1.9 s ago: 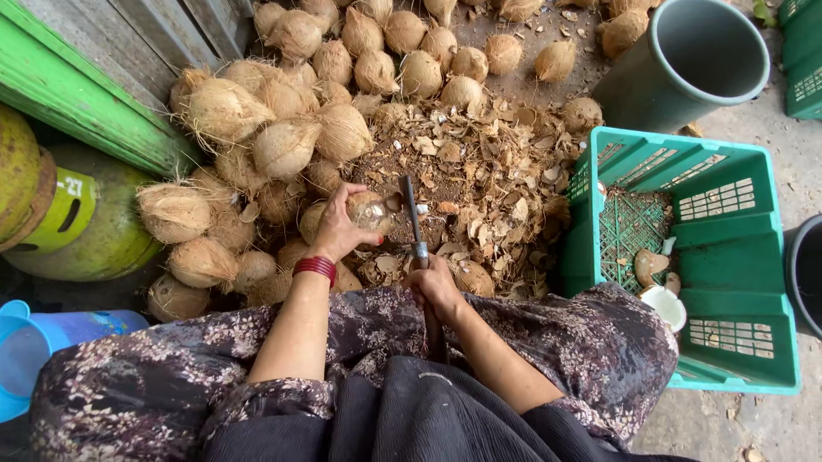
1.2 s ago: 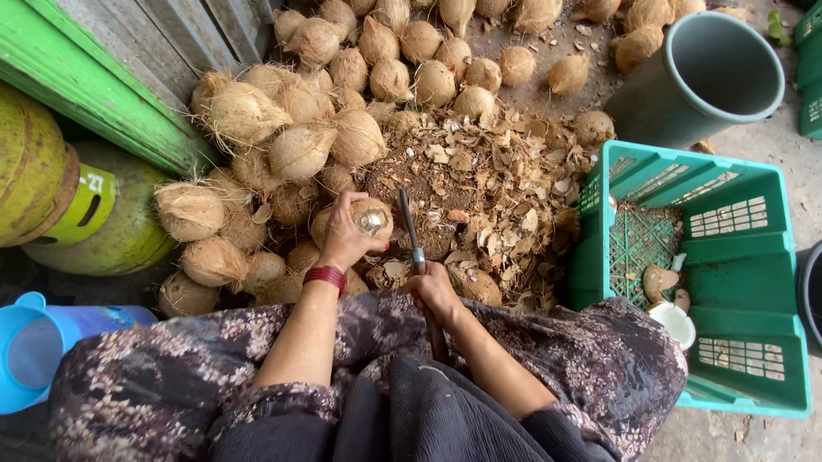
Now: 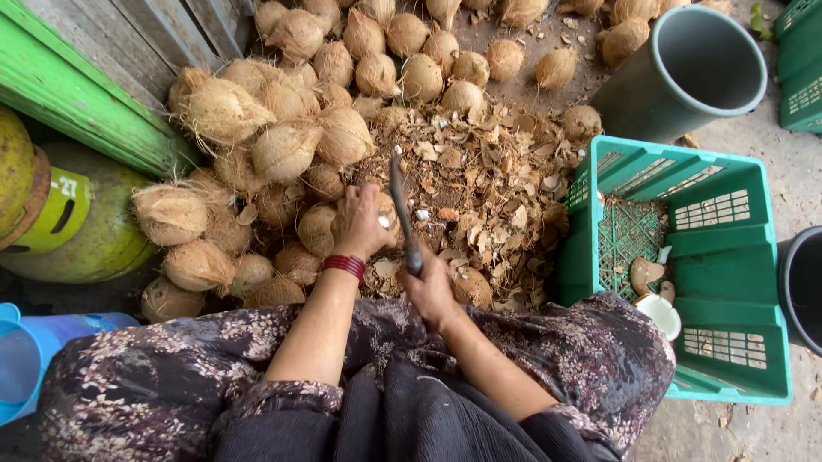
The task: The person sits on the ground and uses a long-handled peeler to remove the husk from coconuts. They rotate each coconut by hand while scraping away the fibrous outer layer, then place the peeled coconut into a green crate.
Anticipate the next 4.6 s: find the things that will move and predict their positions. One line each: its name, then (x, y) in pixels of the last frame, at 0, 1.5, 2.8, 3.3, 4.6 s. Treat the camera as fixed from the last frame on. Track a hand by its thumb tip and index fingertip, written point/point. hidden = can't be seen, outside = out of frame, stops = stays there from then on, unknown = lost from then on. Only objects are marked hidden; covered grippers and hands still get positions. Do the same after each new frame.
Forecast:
small partly shelled coconut: (375, 213) (371, 217) (370, 223) (369, 229) (362, 216)
left hand: (394, 241)/(373, 192) (383, 247)/(369, 191) (382, 236)/(368, 197) (381, 247)/(365, 203) (377, 241)/(361, 191)

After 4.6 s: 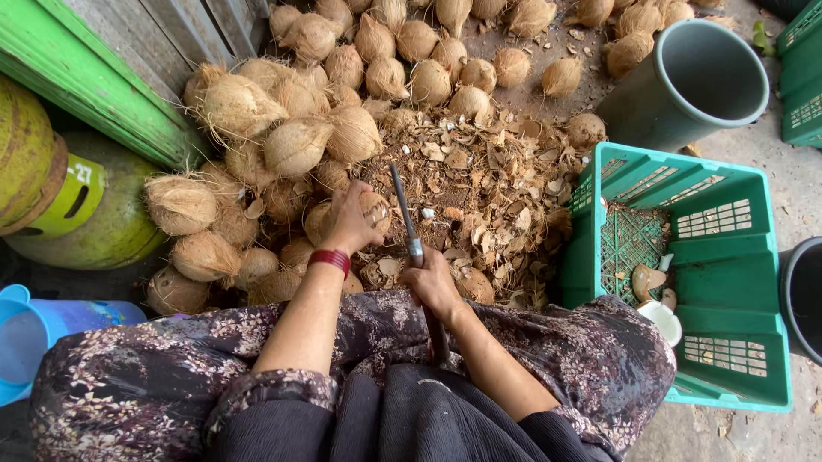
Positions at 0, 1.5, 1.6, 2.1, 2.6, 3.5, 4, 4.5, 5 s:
long-handled machete: (416, 252) (415, 235) (407, 248) (402, 252) (405, 256) (421, 256) (417, 247) stops
right hand: (405, 278)/(409, 273) (397, 262)/(407, 259) (394, 270)/(397, 263) (394, 279)/(396, 272) (404, 280)/(400, 274) (406, 281)/(412, 278) (403, 278)/(410, 272) (401, 264)/(410, 266) (402, 265)/(409, 262)

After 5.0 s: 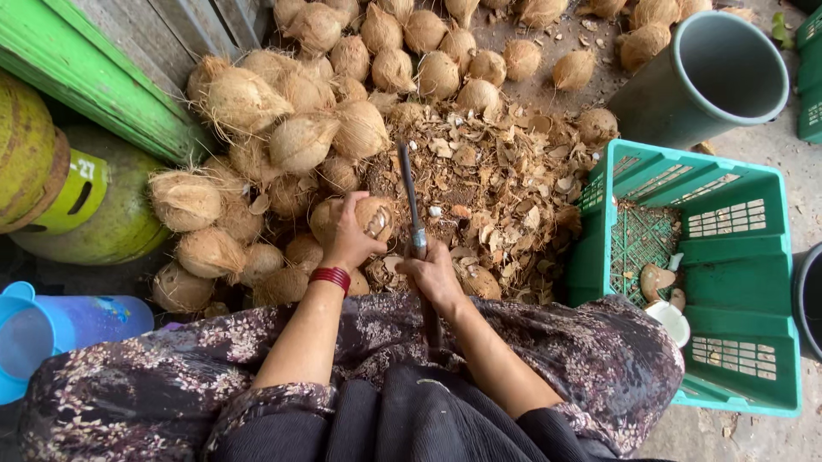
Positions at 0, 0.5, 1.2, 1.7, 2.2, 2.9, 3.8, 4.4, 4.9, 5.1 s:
small partly shelled coconut: (372, 219) (377, 216) (373, 213) (378, 216) (378, 218) (373, 216) (374, 208) (370, 211) (380, 211) (380, 203)
left hand: (383, 244)/(365, 193) (384, 244)/(380, 191) (380, 241)/(383, 190) (386, 252)/(382, 199) (389, 248)/(374, 198) (380, 244)/(372, 182) (375, 233)/(386, 179) (371, 237)/(375, 180) (385, 241)/(379, 183) (384, 234)/(377, 176)

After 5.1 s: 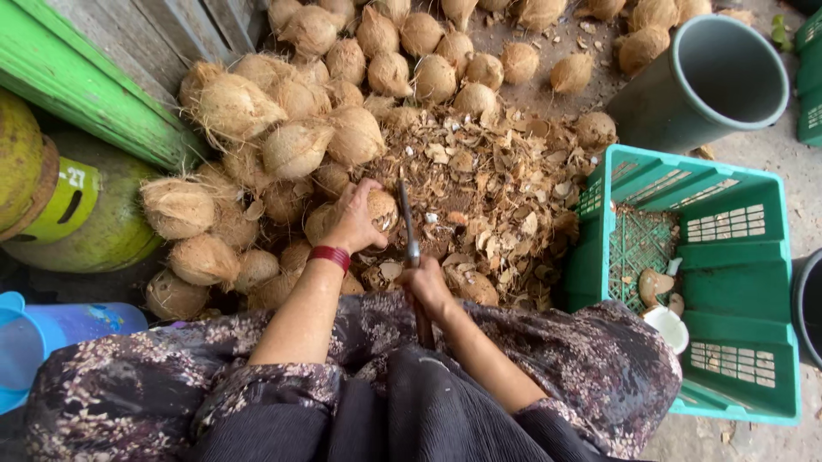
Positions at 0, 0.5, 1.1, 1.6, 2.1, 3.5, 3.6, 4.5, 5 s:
small partly shelled coconut: (376, 213) (372, 212) (365, 216) (377, 231) (375, 236) (382, 230) (380, 233) (363, 233) (380, 228)
left hand: (381, 244)/(373, 187) (384, 249)/(374, 189) (377, 248)/(366, 193) (383, 265)/(376, 217) (386, 267)/(372, 216) (387, 260)/(373, 210) (388, 259)/(372, 209) (380, 261)/(360, 209) (391, 258)/(375, 211)
right hand: (399, 277)/(404, 275) (396, 273)/(402, 275) (401, 283)/(406, 283) (403, 279)/(411, 279) (404, 290)/(411, 286) (406, 290)/(411, 285) (399, 289)/(403, 287) (402, 296)/(404, 295) (408, 274)/(413, 273)

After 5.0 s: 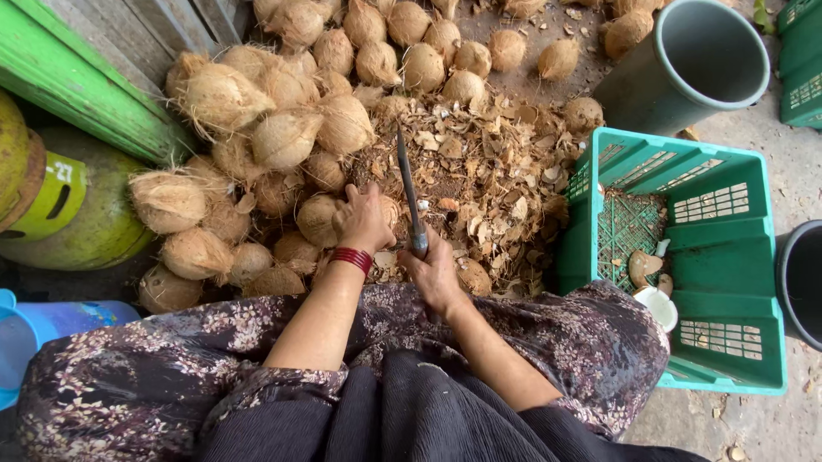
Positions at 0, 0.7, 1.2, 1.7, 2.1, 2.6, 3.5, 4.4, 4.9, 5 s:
long-handled machete: (419, 236) (412, 249) (411, 243) (409, 241) (402, 248) (410, 257) (408, 253) (420, 254) (414, 251) (419, 246)
right hand: (406, 258)/(411, 256) (398, 272)/(402, 270) (401, 269)/(407, 262) (398, 265)/(404, 262) (395, 274)/(398, 266) (401, 278)/(403, 271) (400, 278)/(400, 271) (406, 278)/(413, 275) (401, 275)/(407, 270) (409, 273)/(415, 269)

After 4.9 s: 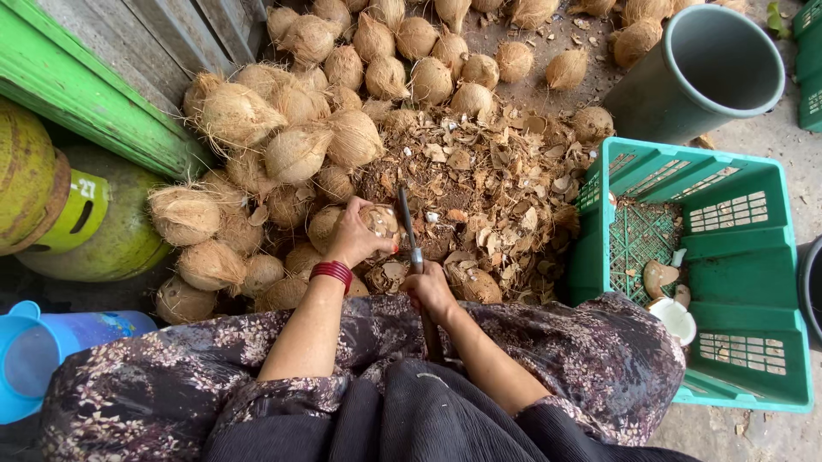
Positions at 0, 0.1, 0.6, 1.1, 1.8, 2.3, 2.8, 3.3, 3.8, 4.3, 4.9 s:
left hand: (394, 248)/(371, 206) (395, 245)/(370, 206) (389, 230)/(357, 201) (395, 247)/(368, 187) (394, 250)/(372, 197) (405, 240)/(369, 191) (388, 250)/(371, 192) (385, 251)/(369, 197) (384, 251)/(367, 195) (387, 247)/(361, 194) (385, 237)/(359, 195)

